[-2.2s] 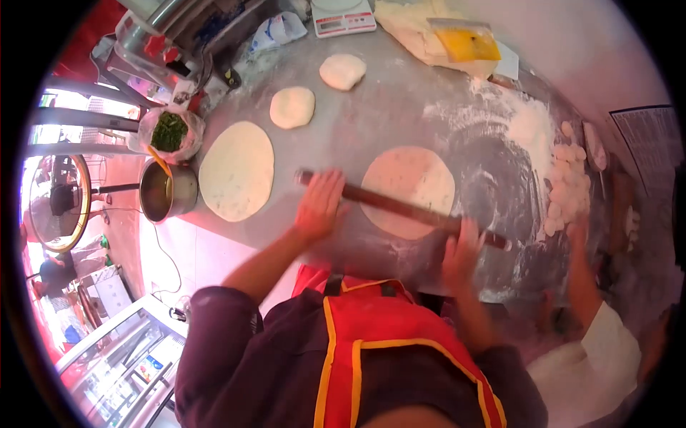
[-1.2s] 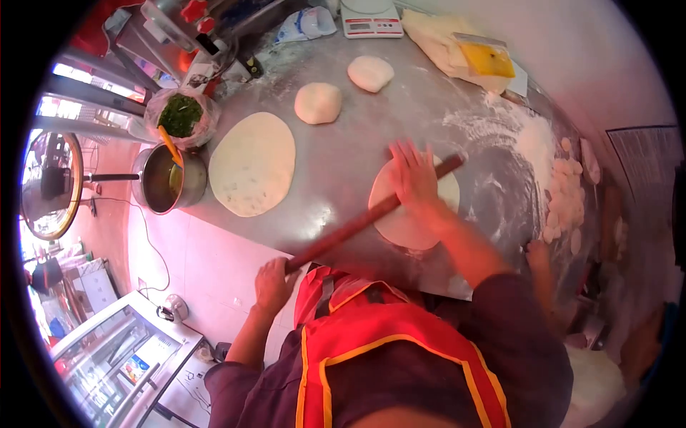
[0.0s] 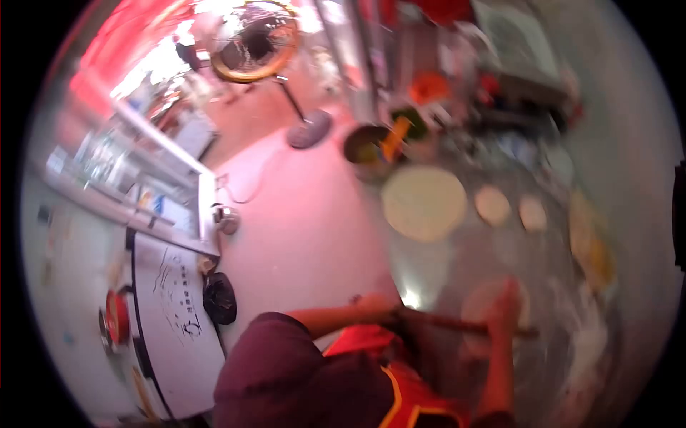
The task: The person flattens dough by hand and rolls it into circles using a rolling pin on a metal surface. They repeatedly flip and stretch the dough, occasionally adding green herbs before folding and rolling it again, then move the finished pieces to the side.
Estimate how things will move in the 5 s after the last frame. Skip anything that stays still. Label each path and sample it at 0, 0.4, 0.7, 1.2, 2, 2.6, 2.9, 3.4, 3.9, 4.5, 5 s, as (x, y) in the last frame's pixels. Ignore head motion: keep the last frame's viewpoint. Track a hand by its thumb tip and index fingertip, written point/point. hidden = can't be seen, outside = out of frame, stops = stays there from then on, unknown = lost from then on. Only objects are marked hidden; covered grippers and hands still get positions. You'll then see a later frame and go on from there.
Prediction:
long wooden rolling pin: (450, 323) (475, 349) (504, 335) (528, 335) (529, 335) (549, 325) (549, 325) (552, 356) (547, 373) (544, 364) (517, 358)
round herb-flecked dough sheet: (495, 319) (500, 321) (504, 324) (510, 321) (502, 318) (485, 296) (431, 206) stops
pale round piece of dough: (533, 213) (533, 213) (533, 213) (533, 213) (533, 213) (533, 213) (533, 213) (539, 217) (551, 323) (518, 328) (494, 339)
left hand: (393, 322)/(391, 310) (413, 315)/(422, 307) (477, 325)/(497, 309) (516, 331)/(534, 313) (488, 287)/(494, 266) (481, 270)/(483, 271) (464, 197)/(470, 171) (542, 228)/(549, 211) (552, 337)/(561, 331) (523, 347)/(538, 332) (494, 329)/(511, 316)
right hand: (500, 304)/(511, 290) (480, 377)/(501, 369) (446, 402)/(465, 399) (451, 406)/(469, 402) (468, 395)/(481, 396) (500, 311)/(503, 310) (513, 317)/(530, 315) (500, 390)/(508, 393) (494, 401)/(499, 404) (491, 395)/(503, 399) (480, 394)/(495, 393)

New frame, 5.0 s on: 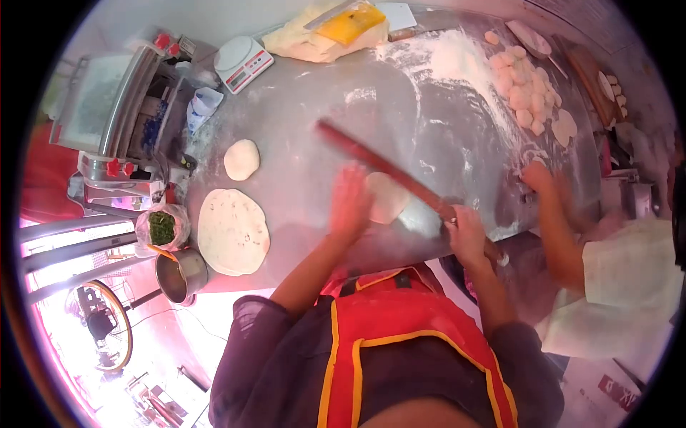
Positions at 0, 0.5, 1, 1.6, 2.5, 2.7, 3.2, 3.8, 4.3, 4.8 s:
long wooden rolling pin: (411, 185) (378, 144) (378, 191) (384, 188) (386, 204) (374, 213) (360, 162) (366, 176) (374, 193) (381, 196)
pale round piece of dough: (383, 198) (383, 165) (387, 177) (386, 170) (386, 133) (377, 179) (381, 171) (386, 167) (388, 178) (390, 170)
left hand: (370, 195)/(361, 171) (331, 130)/(318, 111) (344, 221)/(326, 193) (340, 205)/(340, 190) (349, 233)/(346, 218) (338, 236)/(336, 223) (328, 166)/(311, 144) (335, 200)/(320, 175) (337, 212)/(315, 186) (332, 217)/(323, 194)
right hand: (448, 224)/(454, 206) (427, 130)/(436, 109) (433, 213)/(444, 188) (397, 162)/(405, 138) (367, 138)/(366, 114) (384, 168)/(380, 147) (431, 143)/(436, 123) (439, 172)/(442, 150) (442, 192)/(449, 168) (438, 195)/(445, 169)

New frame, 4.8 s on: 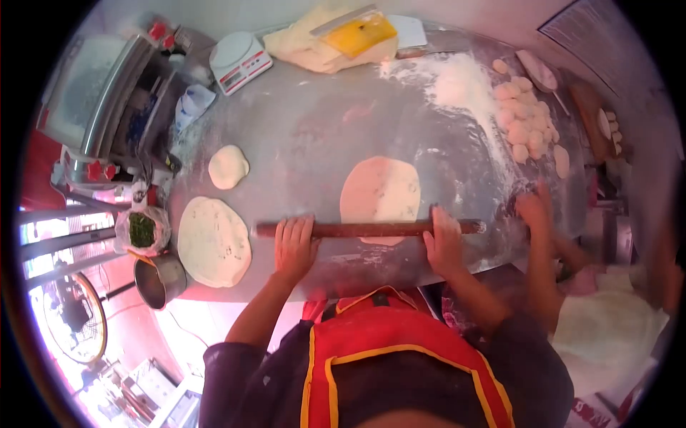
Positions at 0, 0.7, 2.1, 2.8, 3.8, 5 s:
long wooden rolling pin: (371, 229) (295, 165) (289, 169) (318, 231) (323, 237) (333, 236)
pale round piece of dough: (381, 199) (381, 202) (375, 191) (354, 184) (348, 178) (344, 178)
left hand: (317, 240)/(311, 216) (341, 211)/(338, 198) (287, 217)/(269, 205) (294, 283)/(285, 264) (300, 299)/(290, 278) (310, 295)/(299, 280)
right hand: (426, 228)/(437, 203) (377, 196)/(378, 183) (370, 190)/(380, 162) (331, 165)/(322, 140) (324, 177)/(318, 154) (383, 201)/(372, 182)

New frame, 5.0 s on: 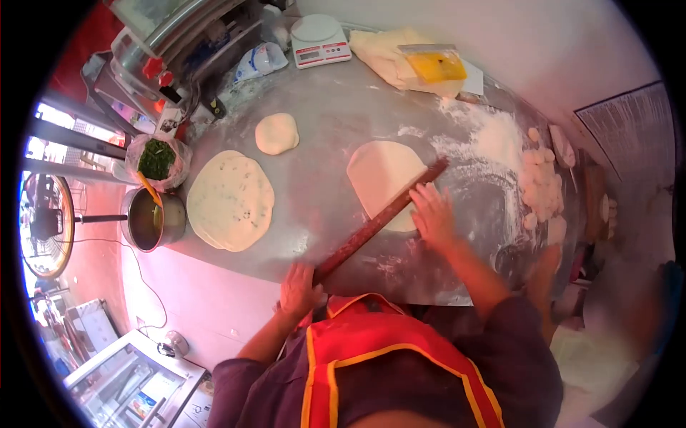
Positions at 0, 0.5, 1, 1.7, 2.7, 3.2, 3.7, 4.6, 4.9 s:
long wooden rolling pin: (367, 232) (406, 180) (407, 188) (398, 220) (381, 217) (463, 189) (463, 178) (464, 178) (475, 193)
pale round piece of dough: (389, 184) (396, 185) (396, 179) (396, 185) (400, 183) (399, 182) (390, 183) (244, 200) (244, 200)
pale round piece of dough: (277, 134) (277, 134) (277, 134) (277, 134) (277, 134) (277, 134) (277, 134) (282, 130) (380, 110)
left hand: (318, 284)/(313, 265) (369, 153)/(365, 128) (355, 187)/(352, 156) (357, 198)/(366, 173) (374, 188)/(380, 161) (376, 167)/(363, 157) (365, 166)/(361, 160) (298, 131)/(281, 112) (389, 113)/(377, 101)
right hand: (415, 216)/(414, 196) (451, 207)/(468, 192) (445, 229)/(457, 212) (433, 274)/(441, 261) (391, 282)/(404, 261) (456, 237)/(468, 225) (414, 164)/(415, 158) (455, 225)/(473, 207) (467, 247)/(478, 231)

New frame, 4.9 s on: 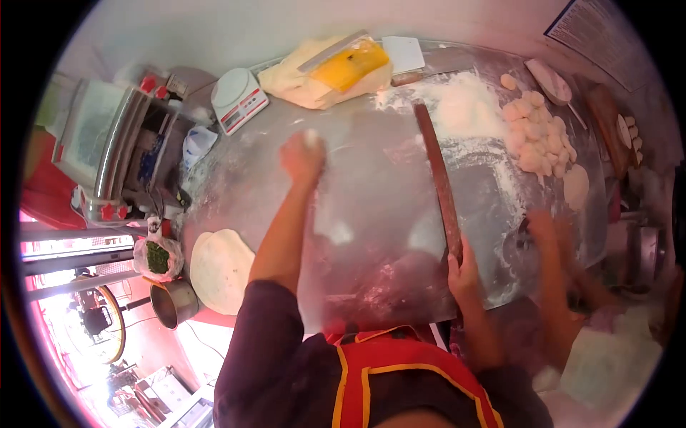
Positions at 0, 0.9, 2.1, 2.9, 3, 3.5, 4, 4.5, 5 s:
long wooden rolling pin: (444, 190) (421, 214) (370, 202) (333, 297) (338, 298) (348, 303) (347, 258) (367, 189) (364, 246)
pale round piece of dough: (308, 144) (368, 218) (364, 221) (363, 242) (386, 222) (418, 189) (368, 248) (374, 215) (373, 235)
left hand: (317, 143)/(304, 135) (402, 228)/(395, 195) (327, 155)/(309, 132) (291, 317)/(285, 308) (287, 322)/(280, 313) (303, 318)/(297, 307) (309, 266)/(303, 248) (330, 151)/(311, 125) (319, 219)/(305, 196)
right hand: (453, 255)/(463, 233) (445, 276)/(453, 254) (418, 174)/(431, 149) (368, 226)/(372, 211) (399, 208)/(404, 195) (397, 191)/(411, 164) (422, 270)/(431, 247) (434, 154)/(447, 133) (429, 219)/(439, 198)

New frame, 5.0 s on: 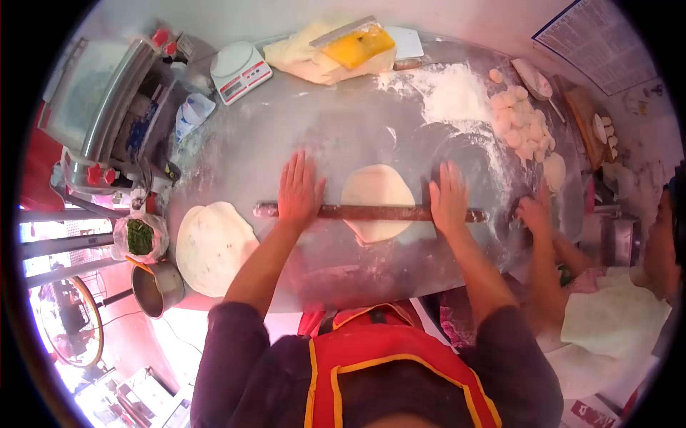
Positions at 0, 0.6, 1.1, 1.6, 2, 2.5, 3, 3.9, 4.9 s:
long wooden rolling pin: (372, 212) (373, 213) (345, 273) (357, 243) (364, 184) (365, 226) (343, 176) (305, 104) (305, 104)
pale round piece of dough: (377, 203) (379, 200) (364, 223) (361, 229) (363, 199) (368, 224) (367, 225) (295, 242) (346, 167)
left hand: (324, 187)/(310, 164) (332, 191)/(315, 162) (322, 284)/(324, 273) (315, 256)/(309, 237) (325, 140)/(314, 113) (315, 225)/(302, 198) (289, 209)/(281, 200) (286, 237)/(292, 222) (321, 160)/(329, 152)
right hand: (431, 188)/(439, 170) (428, 191)/(440, 168) (346, 209)/(340, 200) (413, 243)/(422, 224) (432, 157)/(442, 138) (423, 235)/(435, 211) (440, 204)/(455, 187) (348, 203)/(349, 171) (384, 168)/(383, 161)

